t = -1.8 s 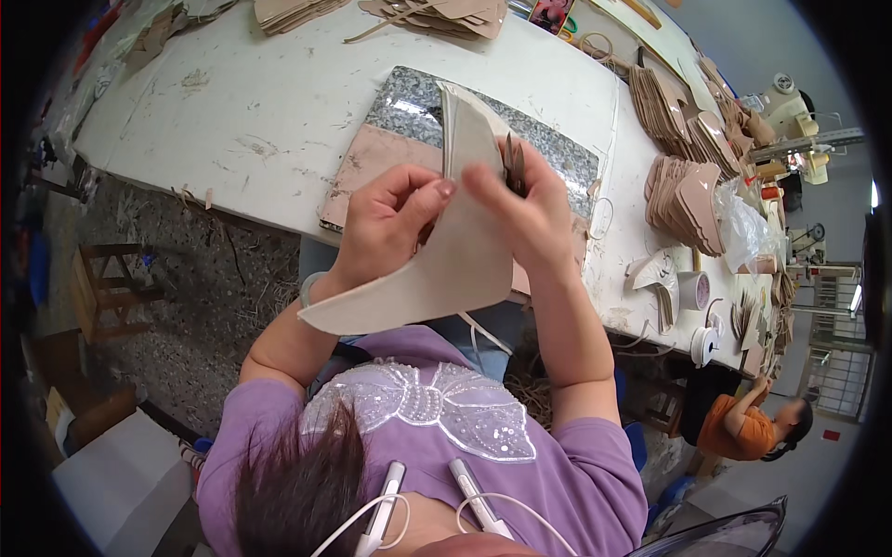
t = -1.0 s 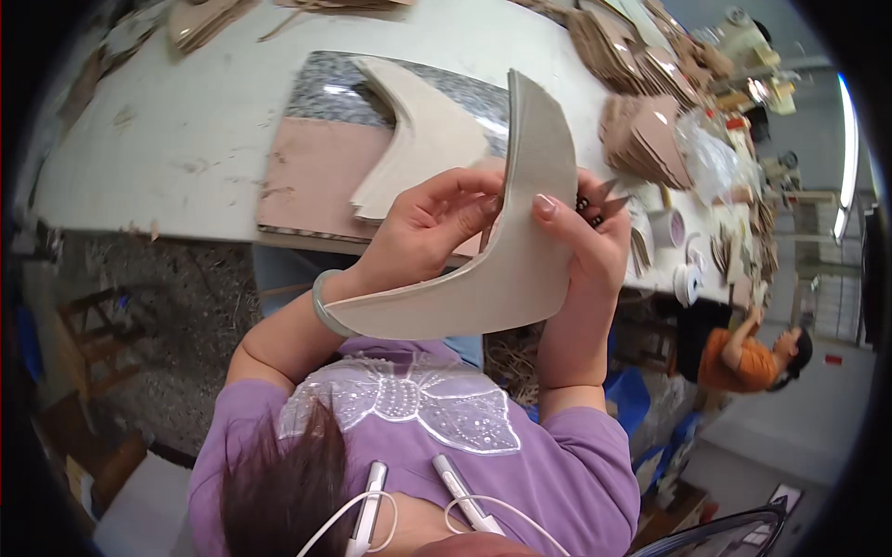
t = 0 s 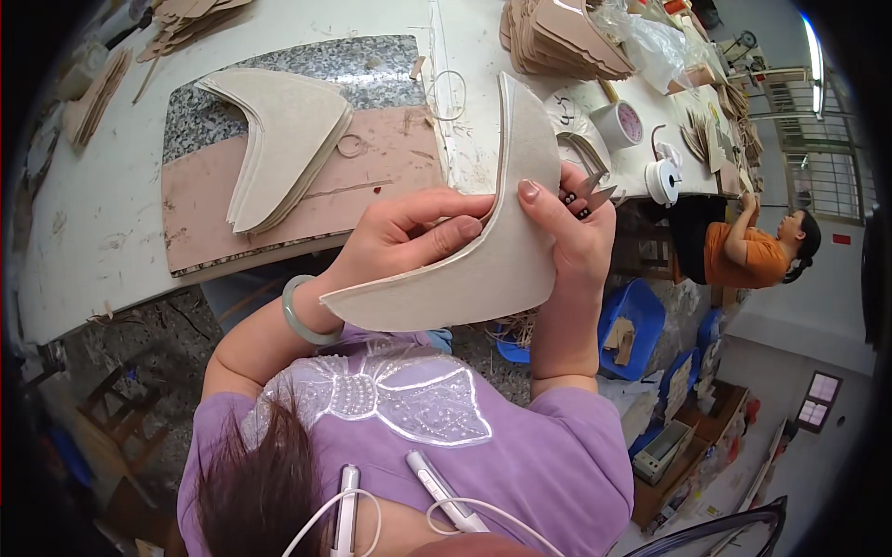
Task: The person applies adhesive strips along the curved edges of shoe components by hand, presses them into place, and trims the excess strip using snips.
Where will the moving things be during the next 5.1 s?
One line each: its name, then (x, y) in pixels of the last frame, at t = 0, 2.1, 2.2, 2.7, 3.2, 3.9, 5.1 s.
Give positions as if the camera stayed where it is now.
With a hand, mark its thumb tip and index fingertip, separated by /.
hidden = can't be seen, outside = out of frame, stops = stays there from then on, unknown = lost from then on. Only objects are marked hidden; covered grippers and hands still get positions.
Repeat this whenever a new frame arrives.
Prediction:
cream curved shoe piece: (509, 265) (334, 140) (332, 143) (344, 154) (335, 154) (342, 145) (319, 110)
black thread snips: (585, 198) (401, 177) (401, 176) (406, 174) (397, 181) (401, 171) (386, 167)
long thin adhesive strip: (481, 220) (317, 235) (319, 235) (319, 234) (320, 246) (330, 264) (310, 278)
left hand: (469, 229)/(492, 204) (305, 224)/(320, 196) (307, 228)/(319, 198) (313, 223)/(322, 195) (317, 235)/(325, 203) (320, 254)/(333, 221) (305, 286)/(306, 240)
right hand: (532, 186)/(527, 161) (350, 179)/(352, 160) (350, 183)/(350, 165) (359, 184)/(352, 176) (346, 190)/(342, 180) (351, 178)/(351, 165) (325, 177)/(337, 146)

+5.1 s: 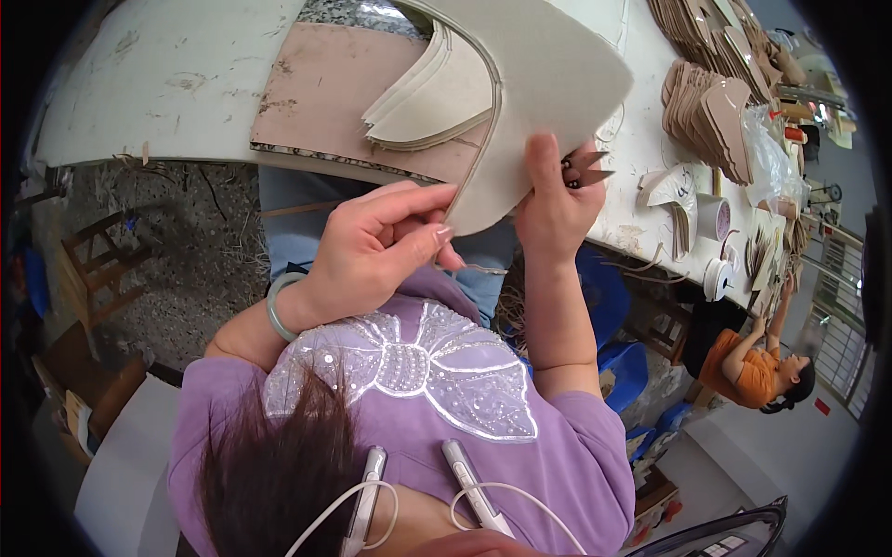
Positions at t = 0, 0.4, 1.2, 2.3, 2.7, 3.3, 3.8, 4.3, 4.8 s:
cream curved shoe piece: (551, 77) (485, 67) (468, 75) (456, 133) outside hidden hidden hidden hidden
cream curved shoe piece: (439, 91) (439, 91) (439, 91) (439, 91) (439, 91) (477, 51) (455, 52) (290, 239) (323, 270)
black thread snips: (581, 170) (495, 164) hidden (535, 206) (509, 87) outside outside outside (386, 3)
long thin adhesive strip: (446, 230) (422, 192) (398, 214) (364, 224) (312, 229) (216, 199) (144, 177) (253, 37) (267, 42)
left hand: (438, 236)/(458, 188) (416, 198)/(406, 174) (383, 217)/(358, 185) (374, 126)/(385, 151) (213, 142)/(269, 119) unknown
right hand: (521, 142)/(537, 117) (451, 158)/(467, 135) (416, 210)/(407, 227) (487, 185)/(485, 184) outside outside outside (302, 37)/(299, 35) (316, 28)/(315, 41)

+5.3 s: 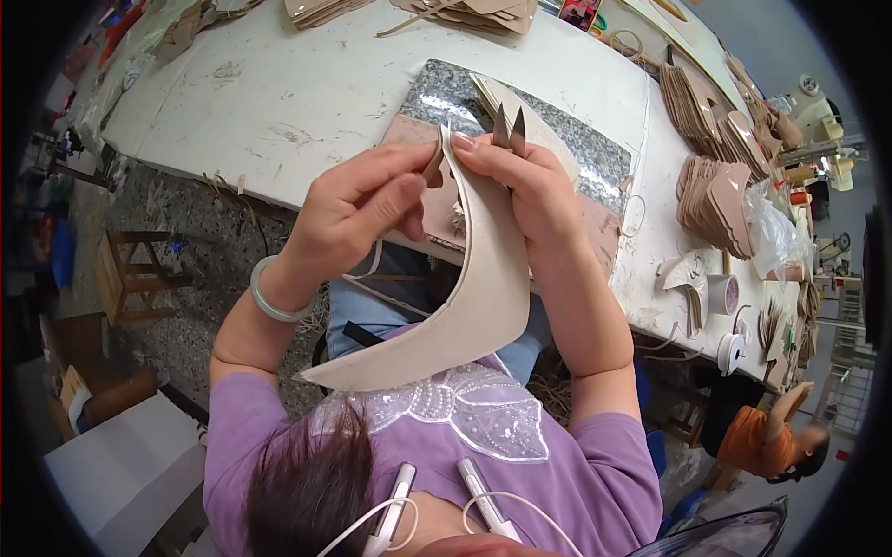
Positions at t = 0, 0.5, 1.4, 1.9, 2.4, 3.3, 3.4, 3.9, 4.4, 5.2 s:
cream curved shoe piece: (488, 299) (477, 281) (470, 267) (462, 270) (483, 267) (456, 299) (466, 302) (485, 297) stops
black thread snips: (509, 136) (511, 152) (506, 160) (499, 164) (558, 221) (512, 218) (519, 222) (532, 226) stops
long thin adhesive strip: (433, 170) (435, 204) (429, 241) (422, 258) (440, 234) (388, 261) (440, 243) (465, 252) (462, 269) (454, 278)
left hand: (421, 198)/(438, 164) (426, 196)/(444, 171) (429, 218)/(449, 205) (439, 230)/(446, 218) (419, 253)/(410, 224) (341, 240)/(353, 214) (419, 252)/(434, 224) (453, 251)/(467, 234) (449, 270)/(466, 253) (453, 278)/(460, 274)
right hand: (471, 143)/(458, 154) (465, 153)/(468, 162) (462, 146)/(466, 157) (457, 154)/(465, 158) (508, 215)/(523, 208) (472, 224)/(468, 210) (481, 226)/(473, 211) (498, 237)/(493, 221) (494, 238)/(493, 219) (484, 245)/(487, 222)

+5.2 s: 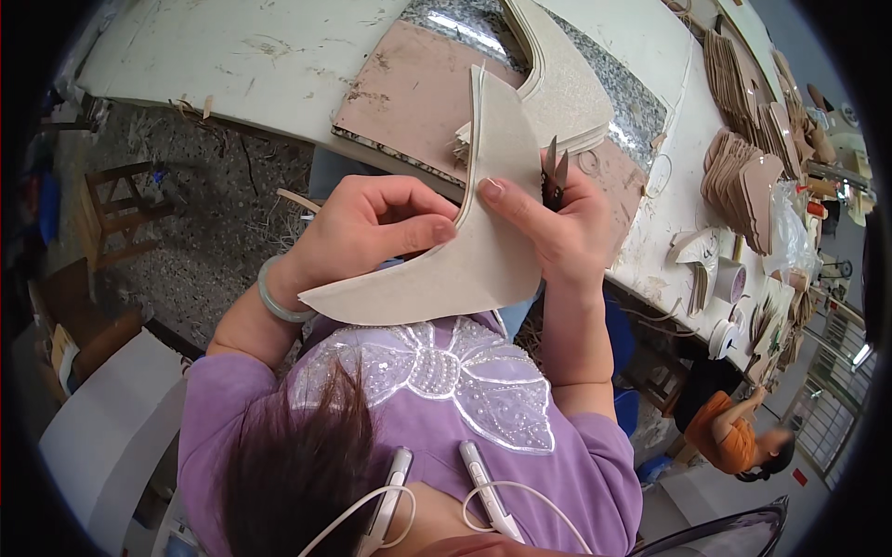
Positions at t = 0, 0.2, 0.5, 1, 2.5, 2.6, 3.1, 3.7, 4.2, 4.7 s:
cream curved shoe piece: (495, 258) (494, 229) (544, 186) (551, 163) (581, 151) (583, 151) (594, 144) (585, 156) (607, 156) (603, 156)
black thread snips: (553, 177) (576, 183) (622, 221) (623, 214) (591, 231) (594, 231) (593, 240) (600, 226) (607, 237) (582, 237)
long thin adhesive strip: (449, 226) (448, 208) (480, 191) (483, 216) (455, 255) (455, 256) (457, 255) (490, 242) (479, 243) (482, 222)
left hand: (448, 225)/(457, 220) (458, 196)/(462, 196) (474, 178)/(496, 168) (470, 209)/(495, 196) (472, 226)/(498, 215) (472, 229)/(499, 217) (475, 231)/(499, 217) (475, 251)/(501, 231) (470, 259)/(495, 232) (482, 227)/(495, 214)
right hand: (493, 188)/(498, 158) (525, 186)/(527, 142) (570, 203)/(567, 178) (576, 190)/(574, 174) (552, 198)/(555, 187) (553, 198)/(558, 189) (550, 202)/(557, 197) (558, 214)/(552, 195) (555, 206)/(567, 187) (547, 224)/(550, 212)

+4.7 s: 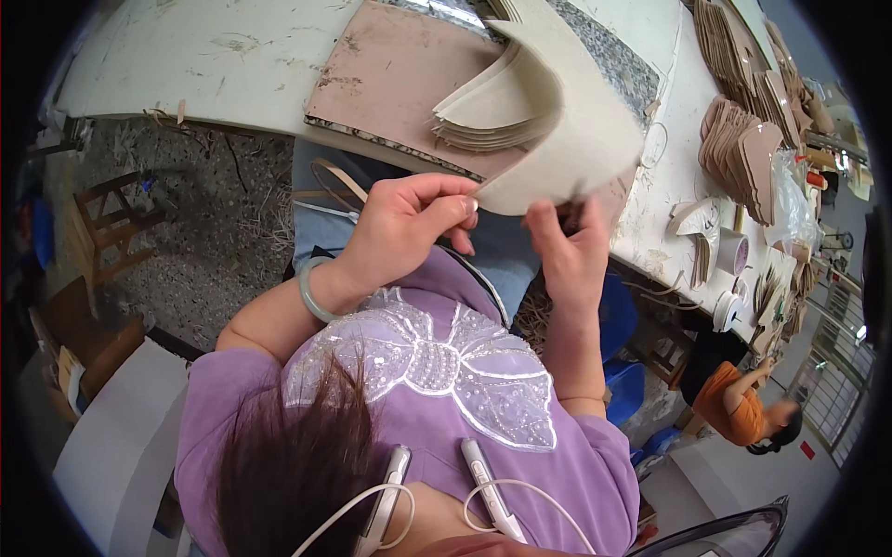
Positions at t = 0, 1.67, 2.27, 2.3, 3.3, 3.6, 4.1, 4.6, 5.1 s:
cream curved shoe piece: (592, 125) (698, 42) hidden hidden hidden hidden hidden hidden hidden
cream curved shoe piece: (499, 97) (499, 97) (499, 97) (499, 97) (499, 97) (537, 71) (523, 185) (440, 193) (448, 210)
black thread snips: (574, 212) hidden (406, 154) (392, 154) (573, 12) outside outside outside (546, 3)
long thin adhesive strip: (467, 202) (411, 242) (286, 90) (290, 90) (179, 166) (180, 133) outside outside outside
left hand: (467, 208)/(480, 193) (453, 189)/(467, 164) (222, 48)/(278, 2) (224, 50)/(281, 3) (112, 73)/(150, 46) (162, 84)/(178, 54) outside outside (401, 16)/outside
right hand: (536, 200)/(539, 187) (734, 86)/(727, 65) (366, 154)/(376, 107) (350, 169)/(363, 117) (556, 7)/outside outside outside outside/(461, 2) outside/(460, 25)

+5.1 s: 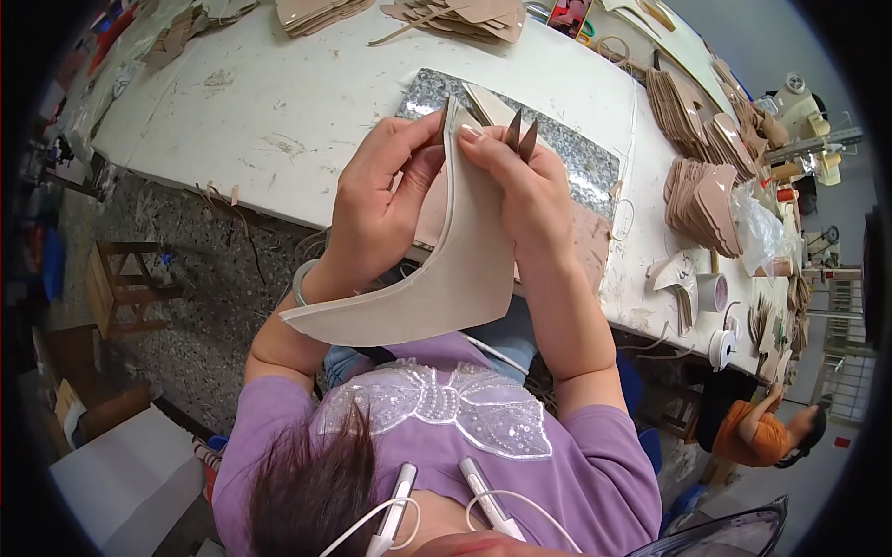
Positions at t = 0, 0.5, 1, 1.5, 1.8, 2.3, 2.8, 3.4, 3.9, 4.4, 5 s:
cream curved shoe piece: (470, 278) (480, 275) (477, 271) (475, 273) (473, 264) (494, 281) (496, 278) (524, 216) (534, 217) stops
black thread snips: (520, 141) (537, 145) (530, 150) (520, 151) (514, 171) (546, 211) (540, 218) (554, 270) (569, 265) (568, 264) (555, 271)
long thin adhesive strip: (443, 125) (456, 162) (446, 217) (441, 229) (430, 229) (466, 236) (454, 256) (460, 243) (471, 278) (470, 288) (464, 282)
left hand: (437, 153)/(443, 117) (442, 183)/(453, 153) (447, 196)/(463, 176) (441, 207)/(456, 195) (448, 196)/(455, 192) (457, 249)/(472, 233) (448, 252)/(461, 248) (471, 214)/(481, 216) (477, 255)/(492, 245) (478, 257)/(490, 251) (478, 244)/(490, 240)
right hand: (473, 133)/(472, 160) (493, 133)/(486, 150) (488, 139)/(487, 149) (480, 141)/(481, 145) (478, 162)/(485, 151) (504, 222)/(502, 203) (491, 229)/(494, 216) (513, 251)/(522, 231) (531, 249)/(532, 228) (524, 243)/(533, 229) (509, 264)/(515, 242)

